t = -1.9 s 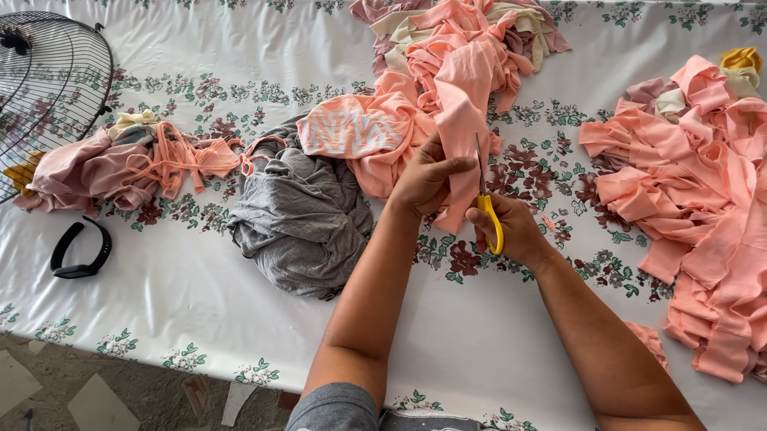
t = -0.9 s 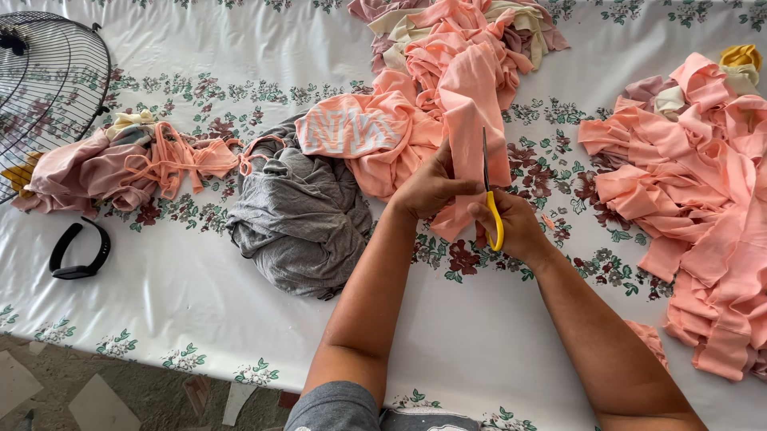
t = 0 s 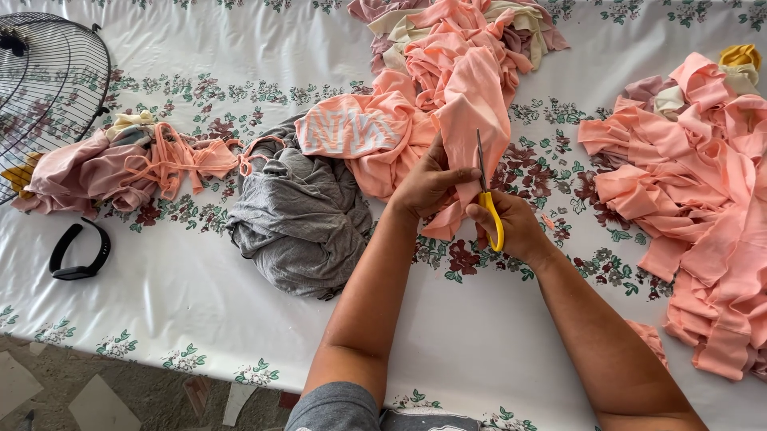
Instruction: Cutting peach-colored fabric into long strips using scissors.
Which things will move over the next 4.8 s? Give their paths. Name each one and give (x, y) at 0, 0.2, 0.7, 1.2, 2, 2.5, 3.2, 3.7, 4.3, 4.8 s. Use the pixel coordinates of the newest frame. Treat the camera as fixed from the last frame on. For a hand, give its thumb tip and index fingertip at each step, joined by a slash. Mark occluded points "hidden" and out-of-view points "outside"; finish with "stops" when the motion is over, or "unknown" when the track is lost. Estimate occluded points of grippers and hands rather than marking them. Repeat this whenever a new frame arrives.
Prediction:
peach fabric piece: (472, 126) (469, 125) (474, 127) (471, 132) (466, 134) (467, 135) (465, 138) (467, 140) (467, 146) (457, 151)
left hand: (473, 174)/(462, 130) (468, 174)/(456, 126) (470, 183)/(453, 122) (462, 155)/(452, 120) (465, 164)/(443, 110) (470, 169)/(443, 109) (468, 154)/(440, 97) (476, 163)/(440, 98) (447, 138)/(443, 123) (441, 138)/(443, 83)

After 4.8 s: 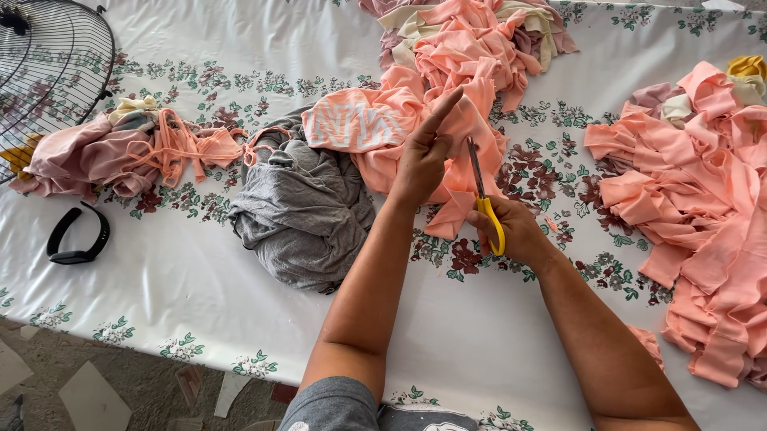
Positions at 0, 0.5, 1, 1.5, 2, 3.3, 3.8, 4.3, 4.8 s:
yellow-handled scissors: (483, 200) (480, 204) (480, 207) (490, 199) (491, 198) (501, 187) (532, 176) (546, 174) (591, 170)
peach fabric piece: (466, 150) (463, 151) (462, 147) (479, 149) (482, 149) (487, 159) (463, 182) (476, 184) (476, 184)
long peach fabric strip: hidden hidden hidden hidden hidden hidden (485, 156) (449, 110) (449, 124)
left hand: (450, 136)/(455, 80) (452, 145)/(460, 93) (439, 160)/(457, 87) (460, 171)/(476, 87) (468, 168)/(472, 86) (464, 183)/(488, 105) (460, 151)/(465, 88) (385, 50)/(386, 14) (347, 62)/(331, 13)
right hand: (472, 217)/(469, 221) (471, 225)/(463, 223) (473, 226)/(464, 227) (473, 215)/(469, 208) (473, 212)/(470, 209) (483, 197)/(481, 216) (494, 186)/(504, 165) (512, 186)/(516, 176) (563, 162)/(567, 161)

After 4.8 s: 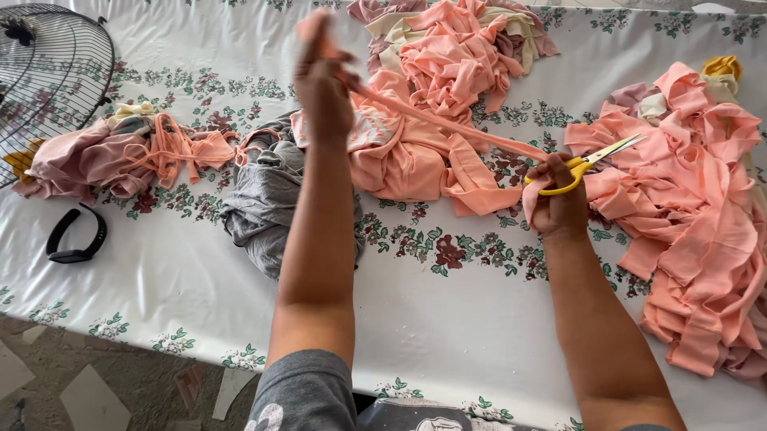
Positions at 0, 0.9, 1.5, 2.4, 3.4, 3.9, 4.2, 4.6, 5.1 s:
yellow-handled scissors: (582, 165) (537, 169) (528, 158) (529, 140) (544, 150) (576, 154) (594, 159) (558, 154) (550, 150)
peach fabric piece: (470, 180) (470, 180) (437, 117) (493, 163) (401, 75) (413, 127) (420, 115) (413, 85) (414, 126)
left hand: (340, 63)/(323, 17) (467, 113)/(481, 101) (423, 81)/(426, 77) (501, 130)/(507, 122) (325, 39)/(334, 30) (367, 98)/(371, 68) (360, 86)/(369, 67) (363, 23)/(357, 15) (480, 159)/(474, 192)
right hand: (555, 158)/(559, 156) (502, 176)/(522, 157) (494, 169)/(503, 155) (489, 152)/(497, 142) (513, 162)/(515, 149) (537, 150)/(549, 143) (561, 144)/(570, 142) (526, 157)/(535, 153) (513, 163)/(520, 156)

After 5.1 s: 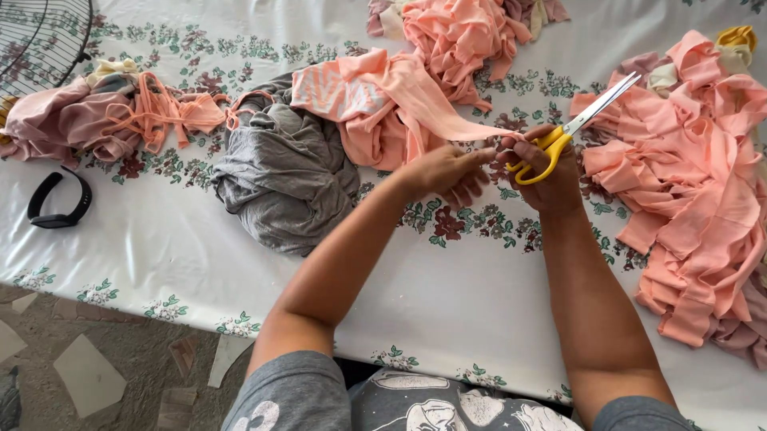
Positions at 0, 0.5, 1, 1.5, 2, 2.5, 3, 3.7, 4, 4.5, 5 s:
yellow-handled scissors: (563, 133) (559, 142) (565, 141) (487, 163) (501, 159) (494, 161) (497, 161) (508, 147) (536, 146) (538, 146) (504, 175)
peach fabric piece: (422, 102) (447, 91) (450, 74) (460, 72) (470, 82) (464, 75) (465, 84) (446, 98) (454, 110) (453, 103) (444, 96)
left hand: (491, 139)/(482, 175) (473, 97)/(461, 104) (473, 90)/(474, 93) (475, 85)/(484, 101) (493, 109)/(503, 121) (486, 104)/(495, 117) (487, 119)/(489, 138) (461, 122)/(475, 100) (495, 148)/(489, 136) (470, 151)/(471, 119) (463, 153)/(464, 124)
right hand: (523, 145)/(531, 138) (516, 157)/(525, 151) (545, 134)/(535, 132) (477, 167)/(455, 169) (490, 155)/(474, 169) (480, 162)/(466, 182) (484, 163)/(470, 182) (495, 164)/(515, 144) (500, 152)/(505, 147) (490, 161)/(501, 146) (500, 204)/(481, 178)

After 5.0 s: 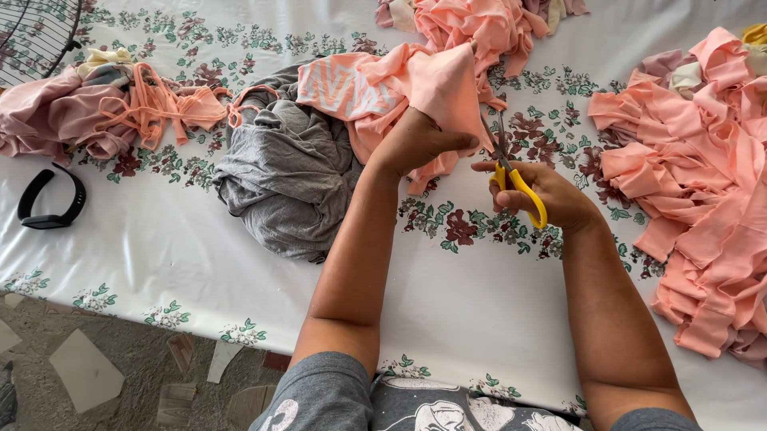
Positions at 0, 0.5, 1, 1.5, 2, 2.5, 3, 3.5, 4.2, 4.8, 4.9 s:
peach fabric piece: (446, 89) (450, 92) (446, 91) (443, 89) (439, 88) (446, 94) (441, 89) (450, 89) (452, 99) stops
left hand: (465, 146)/(465, 117) (469, 155)/(467, 131) (463, 151)/(461, 123) (456, 150)/(455, 113) (465, 147)/(459, 111) (467, 152)/(463, 120) (460, 141)/(455, 113) (479, 138)/(466, 140) (474, 151)/(448, 150) (478, 152)/(463, 144) (468, 153)/(468, 126)
right hand: (502, 199)/(482, 172) (508, 210)/(476, 180) (493, 208)/(479, 177) (497, 209)/(488, 187) (498, 210)/(488, 191) (493, 210)/(482, 182) (495, 209)/(488, 191) (493, 211)/(484, 182) (487, 207)/(483, 189) stops

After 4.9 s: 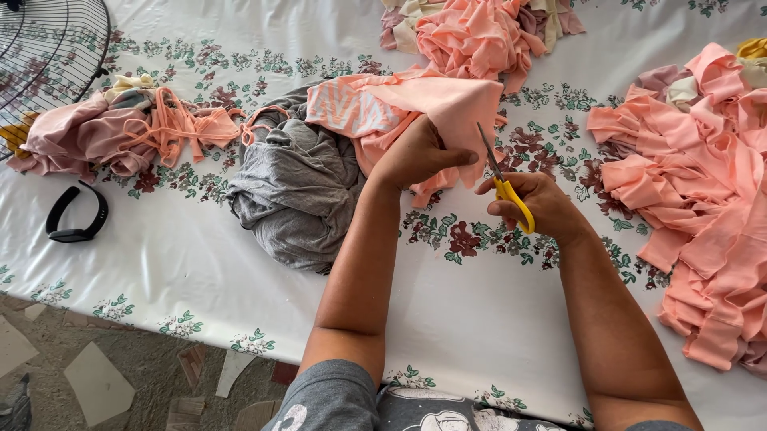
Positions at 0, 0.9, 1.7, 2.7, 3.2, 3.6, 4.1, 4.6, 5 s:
left hand: (469, 162)/(469, 136) (480, 161)/(475, 142) (491, 158)/(459, 153) (490, 159)/(461, 151) (472, 146)/(450, 146) (477, 157)/(457, 148) (459, 141)/(455, 125) (462, 162)/(464, 132) (458, 148)/(458, 123)

